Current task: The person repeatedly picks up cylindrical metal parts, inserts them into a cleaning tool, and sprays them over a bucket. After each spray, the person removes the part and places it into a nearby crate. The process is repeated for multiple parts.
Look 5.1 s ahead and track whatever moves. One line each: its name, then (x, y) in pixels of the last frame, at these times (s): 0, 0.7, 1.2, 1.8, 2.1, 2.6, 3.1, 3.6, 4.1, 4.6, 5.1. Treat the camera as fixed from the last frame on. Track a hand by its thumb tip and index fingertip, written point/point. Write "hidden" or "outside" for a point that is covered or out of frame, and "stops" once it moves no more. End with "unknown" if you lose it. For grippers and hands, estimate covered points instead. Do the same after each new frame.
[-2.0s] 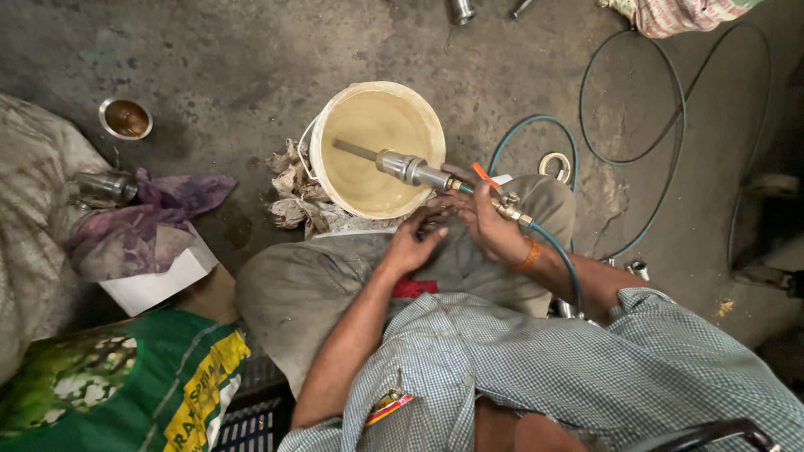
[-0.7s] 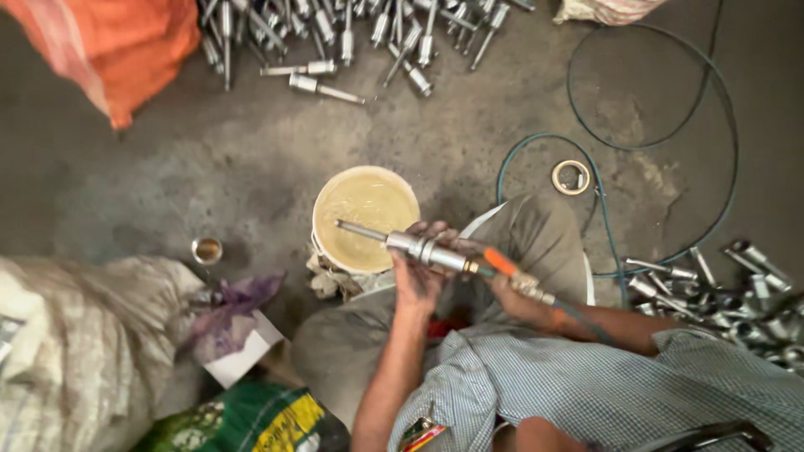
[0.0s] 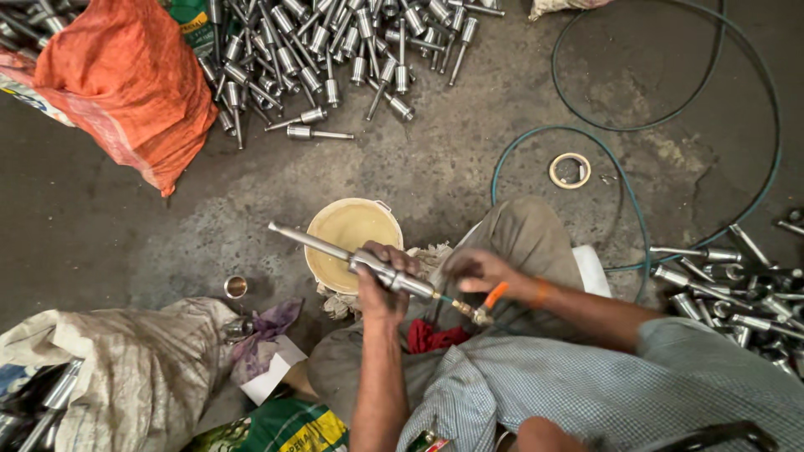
air hose tool with metal adapter and orange valve: (420, 289) (436, 273) (442, 282) (452, 285) (457, 285) (455, 280) (455, 267) (446, 250) (438, 246) (459, 235) (488, 184)
steel cylindrical part with shaft: (352, 257) (385, 254) (386, 258) (393, 269) (397, 267) (401, 255) (404, 234) (392, 147) hidden hidden hidden
left hand: (359, 269)/(385, 259) (403, 238)/(403, 238) (401, 245)/(398, 238) (391, 266)/(370, 240) (372, 249)/(354, 245) (373, 226)/(359, 223) (383, 203)/(370, 202) (382, 136)/(382, 134) (303, 13)/outside (354, 314)/(338, 287) outside
right hand: (461, 291)/(451, 279) (422, 285)/(430, 275) (428, 297)/(427, 285) (436, 309)/(422, 284) (440, 307)/(425, 286) (442, 301)/(430, 284) (445, 286)/(431, 268) (443, 272)/(428, 251) (437, 267)/(427, 250) (456, 253)/(454, 250) (477, 181)/(493, 196)

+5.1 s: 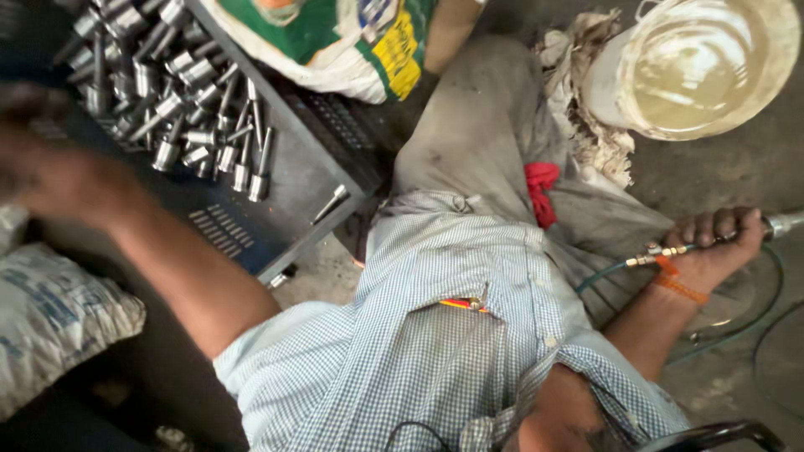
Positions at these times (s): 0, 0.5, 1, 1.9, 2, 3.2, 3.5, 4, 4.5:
air hose tool with metal adapter and orange valve: (751, 230) (724, 228) (674, 219) (534, 197) (531, 202) (557, 198) (584, 207) (623, 184) (610, 219)
steel cylindrical part with shaft: hidden hidden (208, 138) (533, 141) (547, 149) (591, 134) (606, 150) (711, 126) (688, 165)
left hand: (44, 110)/(28, 102) (209, 76)/(179, 42) (233, 128)/(213, 118) (561, 135)/(554, 142) (574, 130)/(592, 167) (613, 107)/(646, 47) (594, 144)/(609, 89) (545, 262)/(569, 249) (568, 203)/(566, 195)
right hand: (756, 215)/(729, 236) (727, 210)/(705, 237) (668, 207)/(657, 229) (519, 203)/(561, 172) (510, 209)/(531, 180) (533, 207)/(542, 175) (562, 210)/(568, 185) (610, 165)/(616, 164) (595, 207)/(595, 205)

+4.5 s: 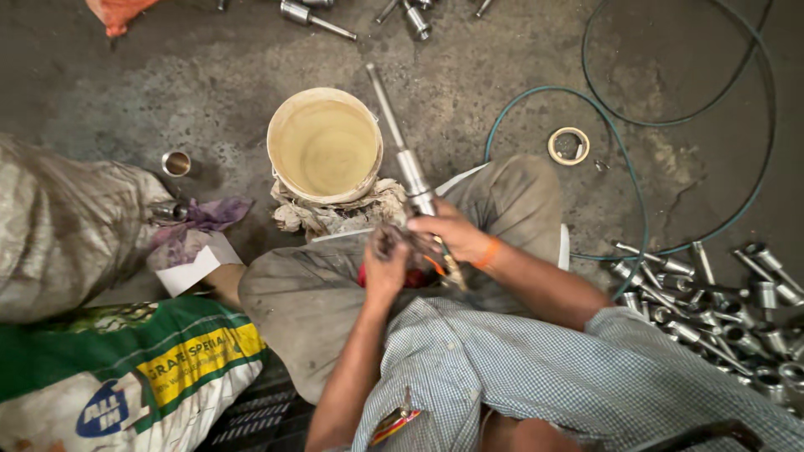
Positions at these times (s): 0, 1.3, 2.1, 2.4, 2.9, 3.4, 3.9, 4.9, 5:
air hose tool with metal adapter and orange valve: (430, 216) (401, 201) (389, 192) (388, 190) (389, 167) (397, 147) (373, 131) (346, 129) (349, 132)
steel cylindrical part with shaft: (402, 148) (354, 166) (341, 166) (341, 164) (327, 148) (340, 145) (323, 135) (306, 137) (310, 138)
left hand: (407, 240)/(403, 237) (376, 180)/(414, 175) (358, 172)/(410, 170) (348, 169)/(405, 163) (347, 163)/(395, 152) (372, 167)/(396, 149) (360, 160)/(370, 133) (342, 153)/(362, 129) (348, 157)/(368, 134)
right hand: (412, 226)/(413, 223) (430, 250)/(408, 210) (417, 247)/(396, 198) (420, 238)/(404, 195) (423, 188)/(412, 166) (437, 126)/(413, 140) (416, 104)/(385, 138) (361, 104)/(358, 123) (364, 107)/(362, 124)

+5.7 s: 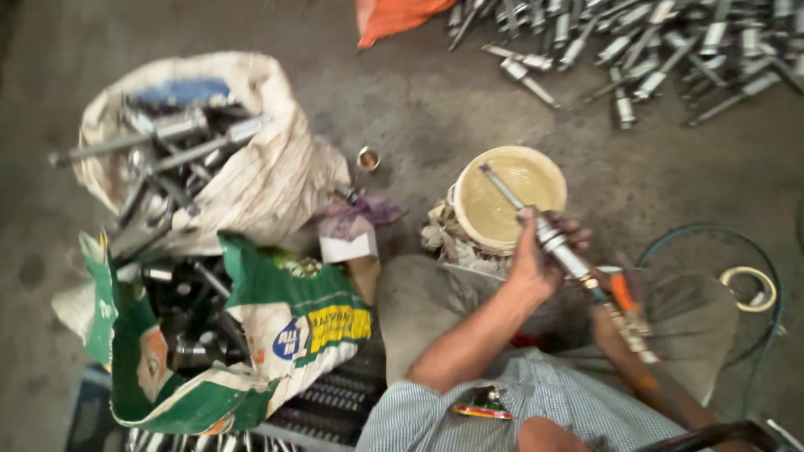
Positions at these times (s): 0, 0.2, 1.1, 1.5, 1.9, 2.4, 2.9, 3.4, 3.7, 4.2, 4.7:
air hose tool with metal adapter and orange valve: (574, 264) (562, 282) (587, 341) (563, 315) (581, 293) (566, 296) (560, 294) (556, 302) (568, 301) (573, 269) (573, 264)
steel cylindrical part with shaft: (524, 212) (518, 222) (581, 292) (551, 262) (571, 245) (541, 256) (532, 254) (530, 259) (541, 245) (646, 167) (651, 110)
left hand: (524, 209)/(556, 218) (525, 219)/(546, 233) (642, 335)/(643, 296) (588, 250)/(589, 267) (607, 287)/(593, 234) (548, 257)/(530, 211) (533, 247)/(521, 213) (529, 251)/(520, 218) (548, 213)/(530, 193) (667, 105)/(643, 112) (667, 87)/(666, 70)
right hand: (584, 299)/(598, 258) (583, 330)/(592, 304) (603, 358)/(561, 358) (550, 330)/(538, 314) (561, 305)/(553, 291) (541, 308)/(536, 270) (538, 307)/(534, 273) (534, 314)/(534, 279) (549, 311)/(542, 270) (566, 291)/(565, 251) (574, 286)/(565, 258)

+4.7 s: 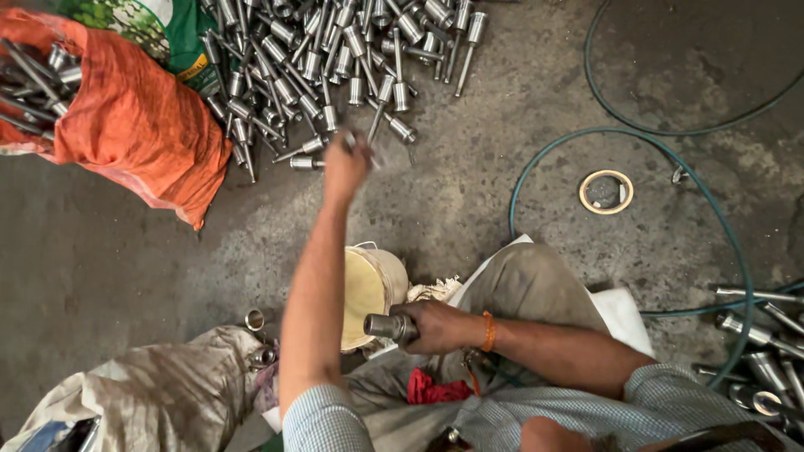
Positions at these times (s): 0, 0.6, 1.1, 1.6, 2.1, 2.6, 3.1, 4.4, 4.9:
air hose tool with metal adapter and orange valve: (400, 328) (398, 316) (423, 265) (474, 238) (469, 249) (421, 258) (406, 371) (424, 363) (424, 373)
steel cylindrical part with shaft: hidden hidden hidden hidden hidden hidden outside (359, 402) (356, 409)
left hand: (360, 134)/(352, 120) (298, 248)/(288, 225) outside outside outside outside outside (280, 445)/outside outside/(280, 450)
right hand: (409, 349)/(393, 325) (402, 341)/(384, 312) (406, 275)/(419, 273) (459, 227)/(476, 237) (459, 233)/(477, 245) (403, 258)/(420, 269) (412, 395)/(391, 357) (420, 387)/(399, 355) (417, 402)/(395, 363)

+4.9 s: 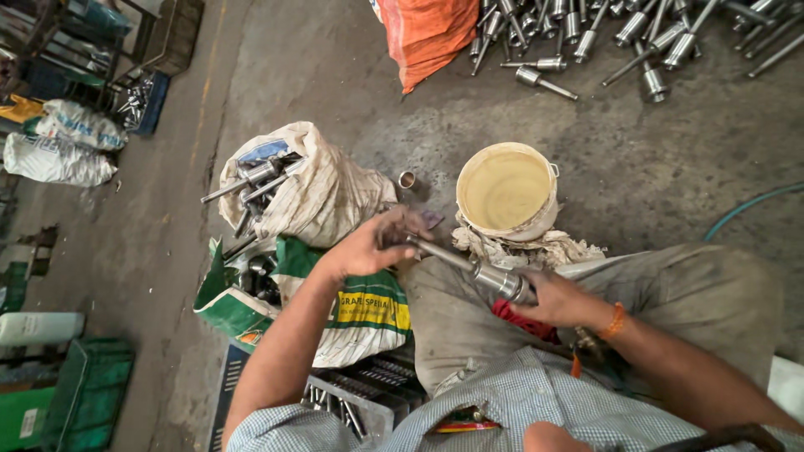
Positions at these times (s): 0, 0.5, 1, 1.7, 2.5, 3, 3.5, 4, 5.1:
air hose tool with metal adapter and orange valve: (533, 294) (528, 295) (551, 261) (547, 285) (566, 255) (615, 216) (595, 238) (582, 314) (538, 286)
steel cylindrical part with shaft: (472, 267) (469, 268) (506, 219) (500, 236) (547, 201) (642, 146) (603, 169) (558, 257) (514, 239)
left hand: (412, 251)/(419, 239) (424, 256)/(424, 251) (477, 231)/(475, 199) (480, 219)/(522, 196) (531, 243)/(511, 213) (575, 323)/(583, 306) (569, 265)/(569, 267) (570, 295)/(591, 305) (502, 267)/(559, 261)
right hand: (512, 309)/(512, 271) (510, 311)/(507, 275) (532, 266)/(547, 236) (528, 302)/(530, 288) (544, 259)/(549, 259) (588, 209)/(600, 214) (570, 237)/(583, 237) (573, 319)/(577, 325) (551, 340)/(552, 292)

